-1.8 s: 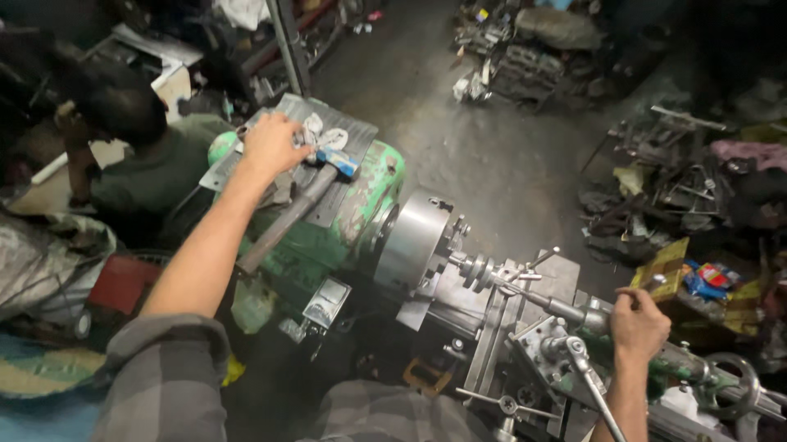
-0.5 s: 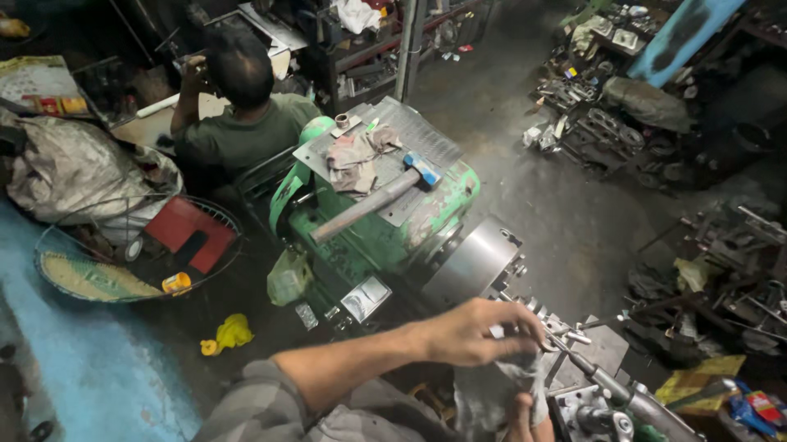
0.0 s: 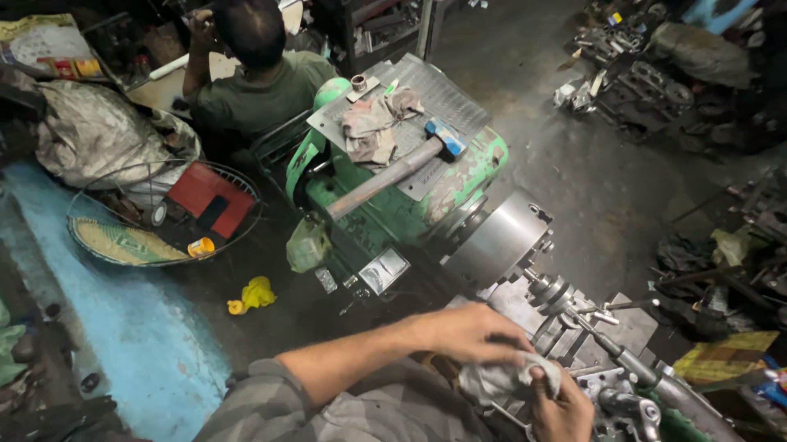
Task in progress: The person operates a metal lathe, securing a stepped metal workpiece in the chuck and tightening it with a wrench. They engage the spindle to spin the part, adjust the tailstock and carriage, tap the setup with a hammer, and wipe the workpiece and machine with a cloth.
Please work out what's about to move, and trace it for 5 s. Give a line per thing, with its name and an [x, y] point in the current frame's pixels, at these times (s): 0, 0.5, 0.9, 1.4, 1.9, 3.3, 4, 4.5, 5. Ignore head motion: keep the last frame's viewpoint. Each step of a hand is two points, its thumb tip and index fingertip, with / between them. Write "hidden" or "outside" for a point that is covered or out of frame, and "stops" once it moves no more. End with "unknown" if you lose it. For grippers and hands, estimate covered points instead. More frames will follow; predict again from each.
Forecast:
light grey cloth rag: [507, 378] [486, 363] [486, 393] [508, 368] [531, 375] [498, 386] [512, 333] [508, 342] [499, 340]
left hand: [517, 363]/[529, 349] [497, 327]/[493, 331] [490, 358]/[493, 352] [488, 264]/[488, 261] [508, 253]/[507, 249] [500, 256]/[500, 254] [501, 253]/[500, 252] [502, 259]/[500, 258] [504, 261]/[502, 259]
right hand: [534, 372]/[533, 358] [503, 393]/[522, 354] [509, 419]/[514, 424] [524, 374]/[521, 346] [534, 436]/[544, 410] [480, 410]/[508, 359] [541, 330]/[528, 323] stops

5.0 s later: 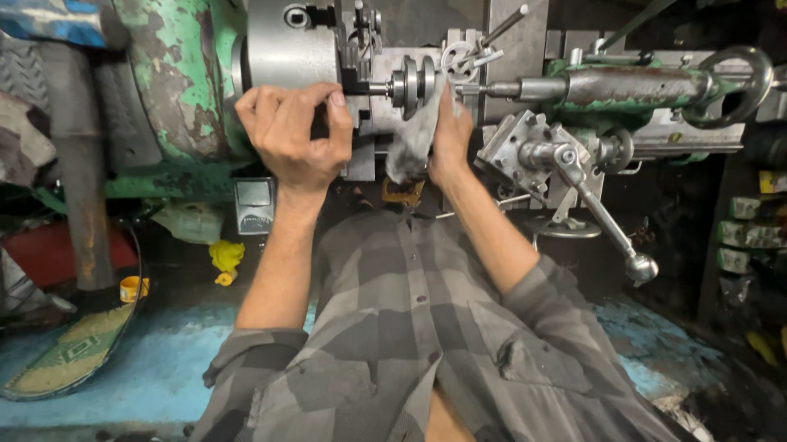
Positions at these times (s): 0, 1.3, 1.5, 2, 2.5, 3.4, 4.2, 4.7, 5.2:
light grey cloth rag: [416, 138] [411, 126] [414, 126] [414, 179] [405, 188] [400, 196] [401, 121] stops
left hand: [335, 94]/[332, 94] [330, 87]/[327, 84] [331, 87]/[328, 83] [348, 143]/[351, 132] [371, 185]/[372, 171] [391, 187]/[406, 172] [386, 95]/[399, 102] [387, 104]/[396, 106] [382, 100]/[393, 105]
right hand: [447, 99]/[429, 102] [437, 87]/[422, 97] [433, 83]/[420, 95] [422, 182]/[418, 156] [431, 182]/[431, 170] [459, 161]/[466, 144] [660, 203]/[658, 208] [628, 203]/[625, 200] [603, 195]/[603, 192]

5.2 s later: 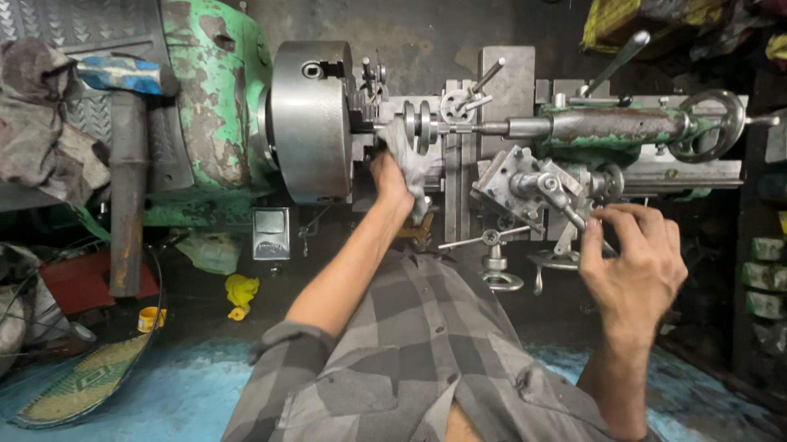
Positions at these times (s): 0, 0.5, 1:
right hand: [598, 226]/[598, 223] [593, 212]/[599, 218] [600, 199]/[606, 201]

